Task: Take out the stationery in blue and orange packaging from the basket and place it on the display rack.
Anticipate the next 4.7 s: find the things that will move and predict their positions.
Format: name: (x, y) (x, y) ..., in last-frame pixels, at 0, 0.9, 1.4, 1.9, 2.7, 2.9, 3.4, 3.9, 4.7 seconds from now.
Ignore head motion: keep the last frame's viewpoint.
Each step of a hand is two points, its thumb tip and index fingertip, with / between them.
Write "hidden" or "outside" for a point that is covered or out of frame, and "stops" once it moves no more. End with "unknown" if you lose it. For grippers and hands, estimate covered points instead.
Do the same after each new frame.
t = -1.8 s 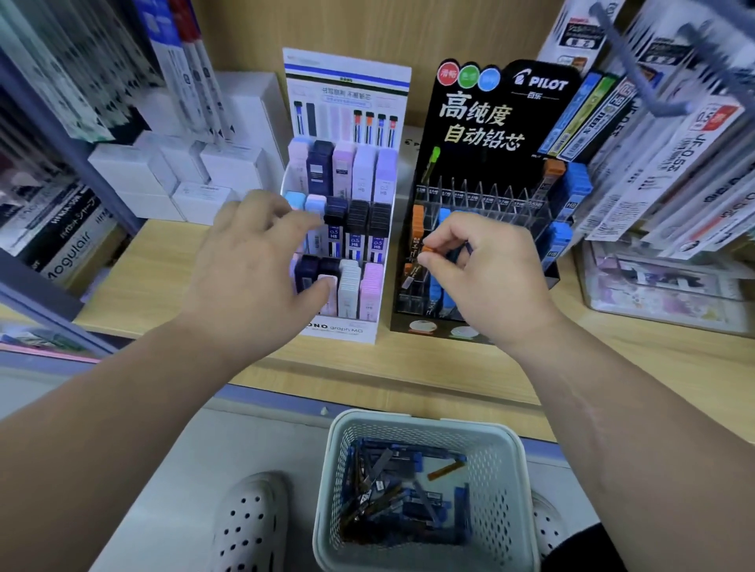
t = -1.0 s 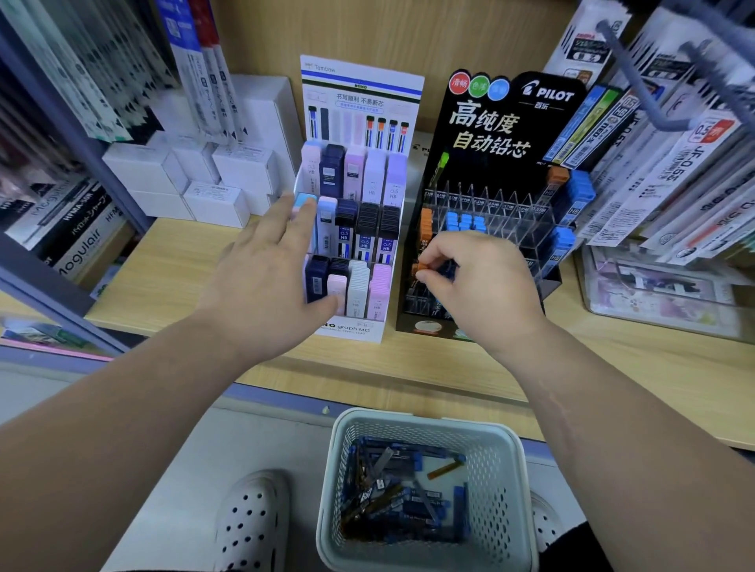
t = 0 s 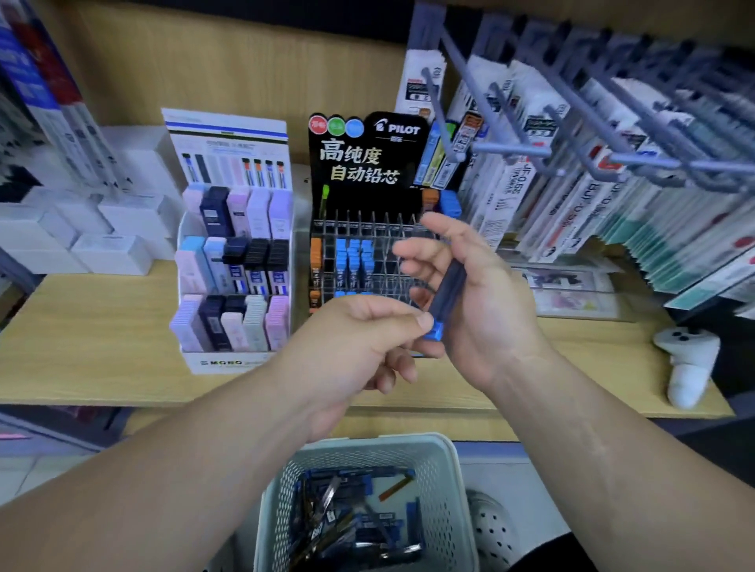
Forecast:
wide blue-capped lead case: (445, 300) (484, 269) (450, 261) (441, 273) (442, 266) (442, 266) hidden hidden hidden
left hand: (425, 322)/(431, 327) (399, 242)/(379, 249) (384, 317)/(341, 255) (381, 316)/(344, 253) (229, 523)/(221, 493) (246, 519)/(240, 505) (264, 519)/(269, 482) stops
right hand: (456, 234)/(422, 222) (484, 253)/(496, 232) (457, 250)/(458, 236) (446, 267)/(451, 252) (397, 522)/(399, 494) (369, 503)/(379, 471) (358, 490)/(365, 457) (335, 517)/(350, 478) (317, 530)/(344, 484)

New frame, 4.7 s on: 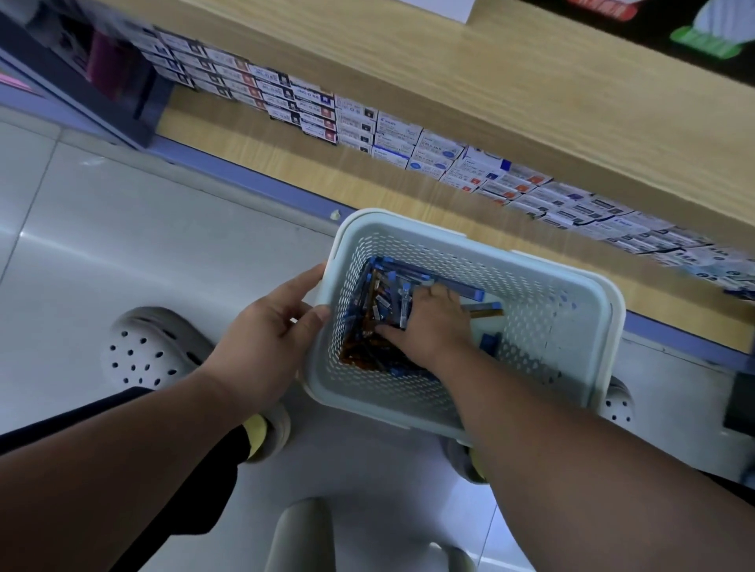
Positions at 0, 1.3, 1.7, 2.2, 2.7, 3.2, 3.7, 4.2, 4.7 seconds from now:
pale green plastic basket: (464, 328) (461, 337) (463, 338) (466, 340) (466, 341) (467, 341) (467, 343) stops
bunch of blue and orange lead cases: hidden hidden hidden hidden hidden (361, 347) (375, 362) (382, 368) (386, 371)
left hand: (327, 304)/(338, 259) (314, 300)/(329, 303) stops
right hand: (376, 325)/(416, 289) (374, 370)/(399, 337) (373, 366)/(393, 339) (369, 365)/(386, 357) (358, 362)/(370, 355) (344, 361)/(356, 353) (361, 373)/(367, 360) (359, 382)/(359, 343) (361, 386)/(363, 373)

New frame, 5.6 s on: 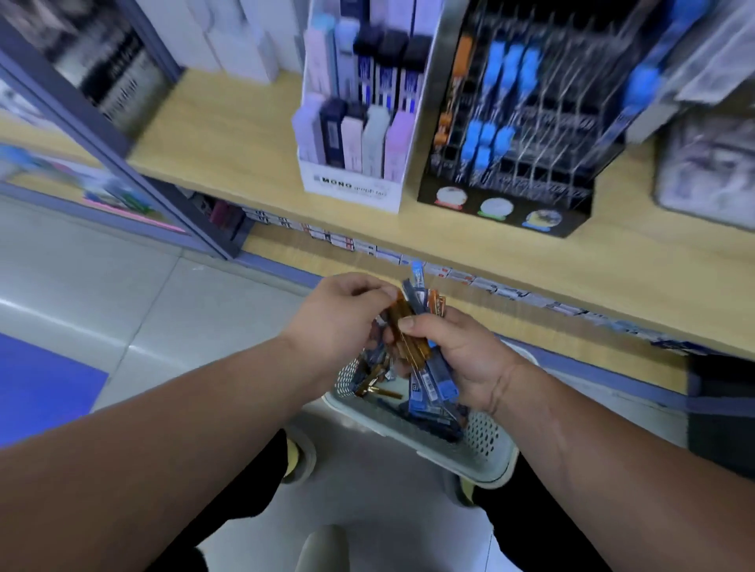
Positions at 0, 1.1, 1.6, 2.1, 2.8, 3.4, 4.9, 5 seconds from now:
bunch of blue and orange lead cases: (425, 342) (598, 272) (564, 184) (566, 178) (593, 188) (572, 193) (547, 210) (555, 210)
orange-capped pencil lead case: hidden (555, 228) (441, 140) (439, 112) (448, 123) hidden hidden hidden
orange-capped pencil lead case: hidden hidden (544, 153) (548, 152) (574, 160) (546, 168) (441, 109) (434, 132)
orange-capped pencil lead case: hidden hidden (562, 148) (565, 147) (592, 154) (566, 162) (536, 177) (546, 175)
slim blue-capped lead case: (419, 283) (682, 150) (609, 93) (609, 89) (636, 98) (608, 100) (593, 127) (602, 124)
wide blue-capped lead case: (440, 372) (615, 309) (574, 213) (577, 207) (604, 215) (585, 224) (548, 227) (558, 227)
left hand: (387, 291)/(398, 298) (571, 175)/(575, 175) (436, 114)/(443, 92) (431, 103)/(439, 86) (449, 108)/(458, 99) (464, 118)/(470, 108) (439, 68)/(441, 58) (440, 102)/(439, 88)
right hand: (391, 327)/(388, 325) (568, 217)/(547, 211) (530, 142)/(523, 141) (536, 137)/(528, 136) (561, 145)/(554, 145) (535, 152)/(524, 154) (515, 158)/(509, 168) (523, 159)/(517, 168)

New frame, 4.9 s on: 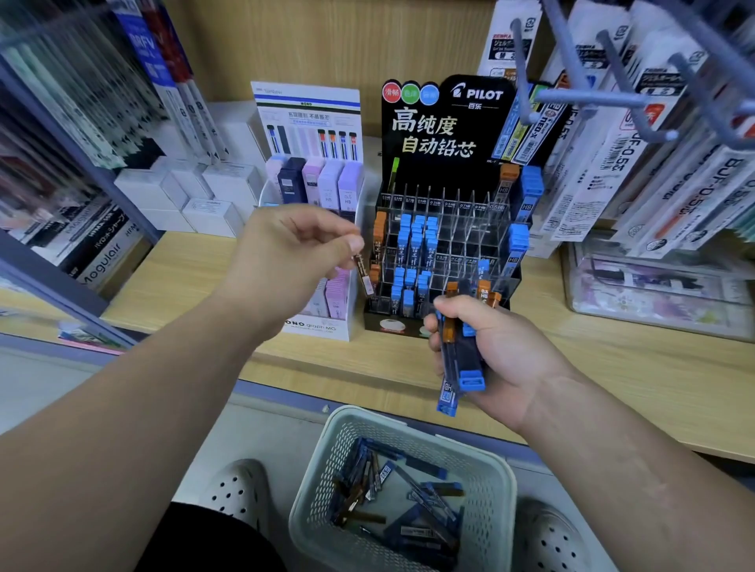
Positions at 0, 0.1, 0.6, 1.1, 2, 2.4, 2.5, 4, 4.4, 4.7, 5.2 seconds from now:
bunch of blue and orange lead cases: (464, 342) (469, 342) (481, 340) (475, 344) (461, 343) (459, 342) (456, 345) (468, 351) (457, 350) (459, 350) (481, 334)
orange-capped pencil lead case: (362, 271) (360, 287) (370, 283) (376, 279) hidden hidden hidden hidden hidden hidden hidden
orange-capped pencil lead case: (449, 315) (456, 313) (466, 311) (458, 316) (427, 304) (413, 278) (409, 277) hidden hidden hidden hidden
slim blue-capped lead case: hidden hidden hidden hidden hidden hidden hidden hidden (441, 324) (440, 310) (419, 270)
slim blue-capped lead case: (484, 275) (489, 273) (498, 270) (481, 271) (463, 264) (467, 263) (465, 264) (460, 270) (447, 271) (462, 266) (500, 261)
wide blue-capped lead case: (467, 356) (474, 357) (487, 359) (488, 368) (472, 366) (471, 366) (467, 369) (486, 386) (473, 385) (472, 371) (489, 353)
left hand: (356, 243)/(355, 237) (362, 264)/(359, 255) (368, 268)/(365, 269) (367, 291)/(369, 287) (419, 261)/(416, 277) (401, 246)/(398, 253) (393, 244)/(396, 248) (401, 253)/(396, 254) (433, 282)/(426, 300) (419, 271)/(415, 284) (391, 252)/(392, 254)
right hand: (428, 302)/(427, 308) (435, 303)/(433, 308) (446, 301)/(444, 303) (432, 309)/(428, 307) (416, 297)/(408, 306) (415, 301)/(416, 303) (413, 302)/(414, 304) (415, 325)/(418, 322) (404, 320)/(408, 324) (427, 282)/(414, 311) (448, 275)/(444, 290)

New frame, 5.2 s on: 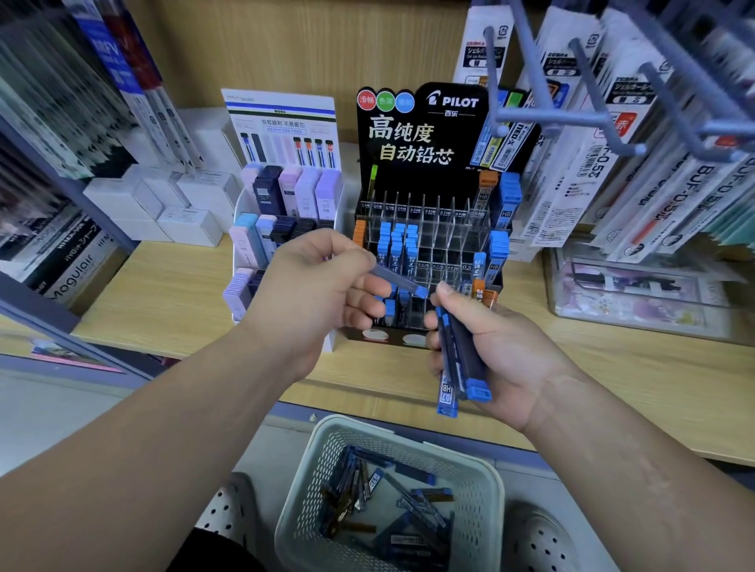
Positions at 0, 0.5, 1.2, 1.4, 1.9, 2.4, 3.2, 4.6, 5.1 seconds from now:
bunch of blue and orange lead cases: (462, 344) (456, 355) (455, 370) (479, 362) (497, 368) (495, 370) (486, 377) (483, 387) (500, 369)
slim blue-capped lead case: (398, 281) (415, 304) (406, 322) (398, 304) (400, 300) (391, 304) (391, 302) hidden hidden
slim blue-capped lead case: (479, 270) (462, 268) (447, 285) (478, 278) (496, 283) (494, 286) (478, 290) (429, 281) (402, 303)
wide blue-capped lead case: (471, 363) (463, 376) (467, 398) (487, 383) (506, 392) (504, 393) (501, 400) (508, 413) (516, 389)
left hand: (369, 262)/(370, 265) (412, 350)/(399, 314) (408, 295)/(419, 285) (395, 289)/(395, 279) (397, 289)/(403, 284) (412, 307)/(403, 285) (408, 310)/(380, 292) (412, 251)/(416, 257) (403, 279)/(407, 285)
right hand: (428, 285)/(424, 300) (416, 302)/(415, 311) (408, 327)/(410, 335) (432, 313)/(430, 317) (451, 318)/(454, 322) (449, 321)/(452, 324) (436, 325)/(438, 332) (421, 344)/(411, 349) (451, 320)/(445, 326)

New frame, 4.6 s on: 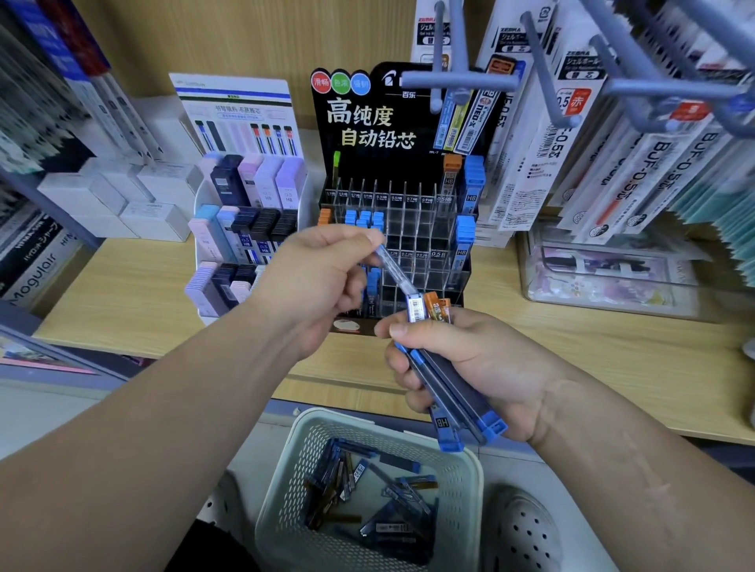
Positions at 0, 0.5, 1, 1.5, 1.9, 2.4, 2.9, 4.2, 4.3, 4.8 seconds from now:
bunch of blue and orange lead cases: (445, 373) (464, 354) (462, 353) (475, 327) (489, 334) (526, 352) (539, 332) (536, 319) (541, 318) (538, 323)
slim blue-capped lead case: (394, 268) (367, 292) (369, 299) hidden hidden hidden hidden hidden hidden hidden
wide blue-capped lead case: (470, 397) (480, 373) (473, 370) (466, 330) (475, 332) (498, 342) (520, 301) (464, 254) (472, 253) (472, 253)
left hand: (375, 238)/(379, 244) (368, 267)/(372, 273) (375, 295)/(371, 294) (479, 342)/(448, 336) (472, 348)/(464, 329) (500, 365)/(498, 343) (509, 331)/(517, 301) (458, 245)/(462, 233) (478, 242)/(479, 228) (519, 334)/(512, 316)
right hand: (382, 332)/(373, 337) (414, 306)/(409, 313) (415, 301)/(411, 307) (465, 264)/(458, 278) (476, 258)/(470, 286) (505, 278)/(501, 292) (531, 261)/(526, 284) (519, 254)/(521, 265) (526, 255)/(529, 266) (520, 260)/(528, 269)

